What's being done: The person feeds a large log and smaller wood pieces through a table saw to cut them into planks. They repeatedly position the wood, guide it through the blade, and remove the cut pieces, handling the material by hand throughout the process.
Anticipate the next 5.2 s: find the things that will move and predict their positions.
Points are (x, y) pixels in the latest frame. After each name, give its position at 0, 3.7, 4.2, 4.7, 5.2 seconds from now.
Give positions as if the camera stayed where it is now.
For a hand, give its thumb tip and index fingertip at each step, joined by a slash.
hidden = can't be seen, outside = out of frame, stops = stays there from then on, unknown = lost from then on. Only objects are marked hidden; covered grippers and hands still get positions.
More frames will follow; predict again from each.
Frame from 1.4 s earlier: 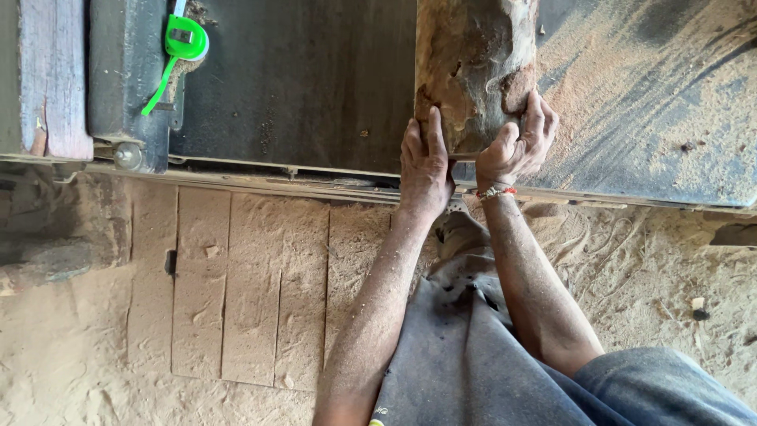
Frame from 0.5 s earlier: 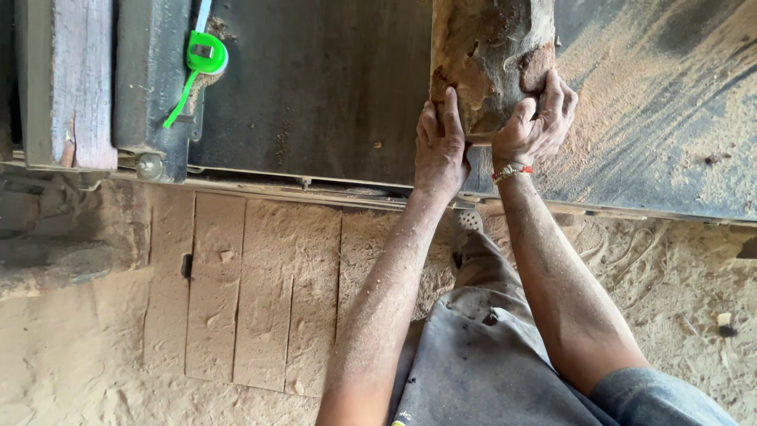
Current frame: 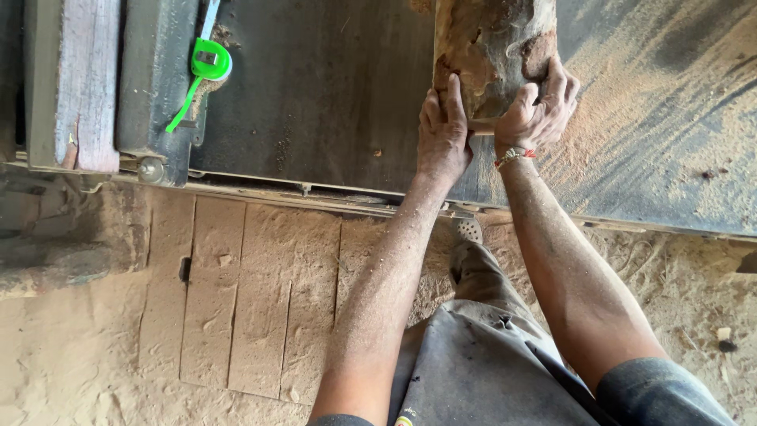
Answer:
bark-covered log: (494, 59) hidden (516, 71) (466, 201) (455, 141)
left hand: (458, 139)/(452, 77) (429, 64)/(424, 24) (459, 136)/(448, 122) (431, 317)/(440, 286) (430, 235)/(408, 218)

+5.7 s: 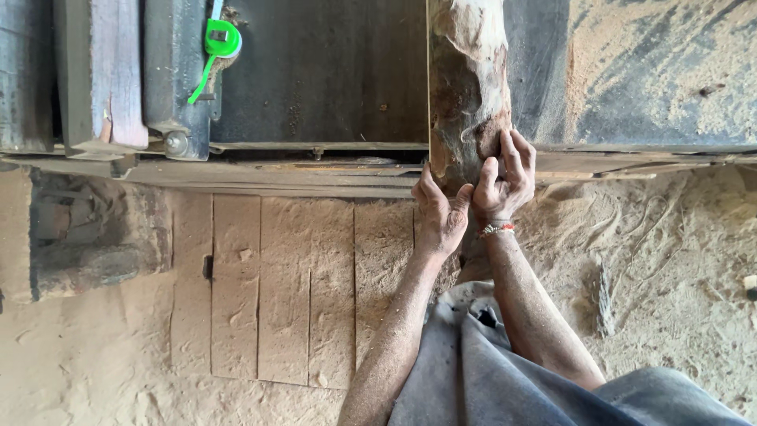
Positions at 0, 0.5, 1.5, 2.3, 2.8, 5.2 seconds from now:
bark-covered log: (468, 89) (471, 85) (474, 39) (465, 26) outside hidden
left hand: (470, 188)/(424, 163) (475, 175)/(425, 149) (480, 111)/(428, 89) (471, 82)/(421, 67) (471, 50)/(423, 34) outside
right hand: (491, 160)/(505, 129) (497, 145)/(509, 113) (505, 79)/(516, 43) (479, 29)/(515, 15) outside unknown

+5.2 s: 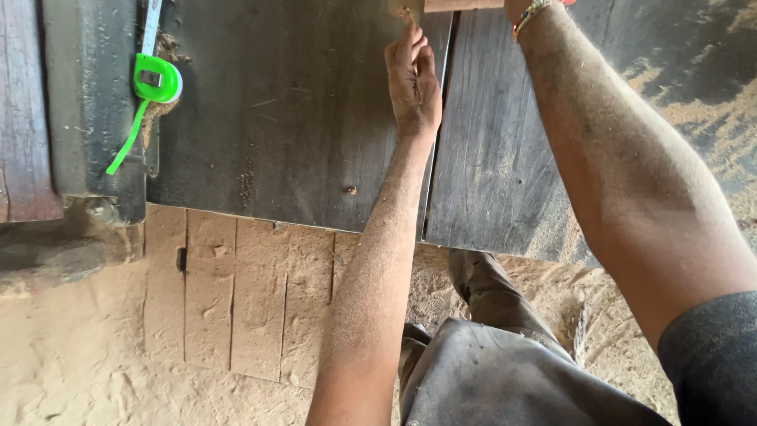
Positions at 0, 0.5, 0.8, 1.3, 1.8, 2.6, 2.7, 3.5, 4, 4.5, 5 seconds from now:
bark-covered log: hidden hidden hidden (509, 84) (446, 257) (444, 222) (444, 221) (446, 201) (460, 175) (462, 172) (459, 157)
left hand: (423, 52)/(414, 20) (409, 58)/(404, 32) (403, 67)/(392, 42) (437, 166)/(417, 133) (423, 358)/(417, 330) (422, 291)/(408, 268) (423, 289)/(409, 266) (425, 265)/(411, 241) (435, 255)/(422, 228) (439, 225)/(426, 199) (439, 194)/(423, 173)

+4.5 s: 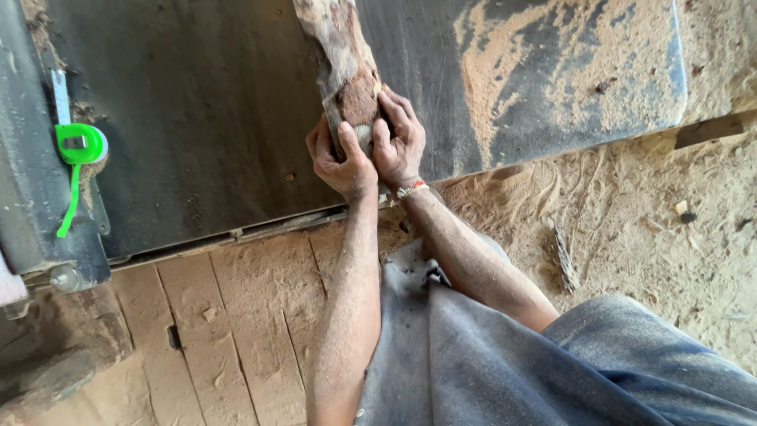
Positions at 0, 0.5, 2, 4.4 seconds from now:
bark-covered log: (343, 65) (340, 58) outside hidden
left hand: (343, 122)/(328, 110) (335, 97)/(318, 89) outside (332, 36)/(331, 33)
right hand: (381, 121)/(383, 90) (376, 93)/(372, 66) (357, 7)/outside outside

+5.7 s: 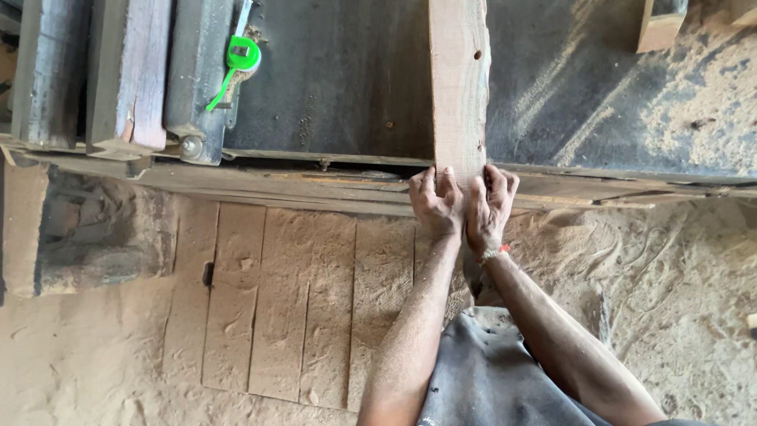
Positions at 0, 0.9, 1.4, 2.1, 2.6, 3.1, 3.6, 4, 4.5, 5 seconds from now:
pale sawn plank: (459, 89) (470, 27) outside (450, 29) hidden hidden hidden hidden hidden hidden
pale wavy-edged plank with knot: (662, 24) (662, 24) (662, 24) (561, 87) (464, 178) (455, 92) (461, 55) (463, 0) outside outside
left hand: (448, 169)/(434, 169) (458, 96)/(445, 96) (443, 22)/(440, 34) (481, 205)/(477, 209) (465, 271)/(460, 297) (454, 172)/(431, 168) (450, 118)/(434, 109) (440, 44)/(433, 29) (431, 30)/(421, 35) (444, 95)/(442, 103)
right hand: (476, 181)/(485, 168) (490, 97)/(490, 84) (487, 22)/(489, 12) (516, 174)/(589, 143) (466, 328)/(464, 289) (480, 177)/(487, 163) (490, 116)/(490, 103) (490, 37)/(488, 24) outside (654, 24)/(671, 14)

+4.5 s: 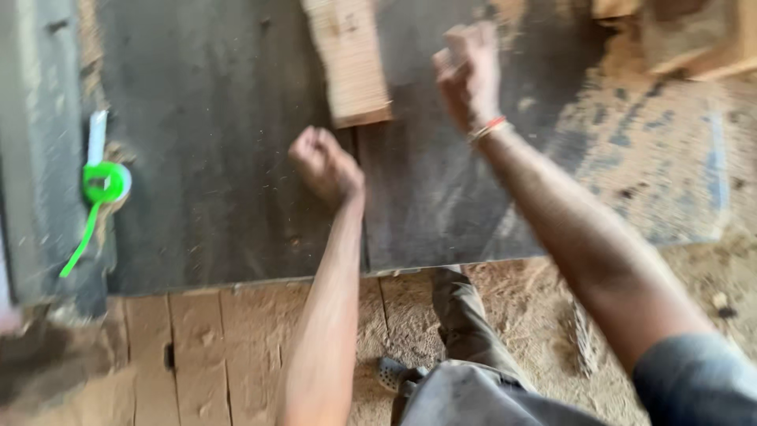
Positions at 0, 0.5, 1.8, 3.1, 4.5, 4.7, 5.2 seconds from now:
narrow slab with dark bark patch: (615, 7) (576, 35) (371, 280) (360, 148) (350, 103) stops
rough wood slab: (684, 35) (684, 35) hidden hidden (697, 74) (588, 114) (414, 312)
left hand: (321, 134)/(313, 135) (353, 204)/(353, 210) (393, 360)/(375, 332) (367, 202)/(350, 182) (353, 230)/(358, 233) (371, 242)/(376, 247) outside/(412, 390)
right hand: (439, 61)/(447, 46) (566, 69)/(582, 54) (403, 368)/(418, 333) (404, 188)/(396, 179) (609, 68)/(671, 28) (564, 141)/(616, 112) outside/(448, 371)

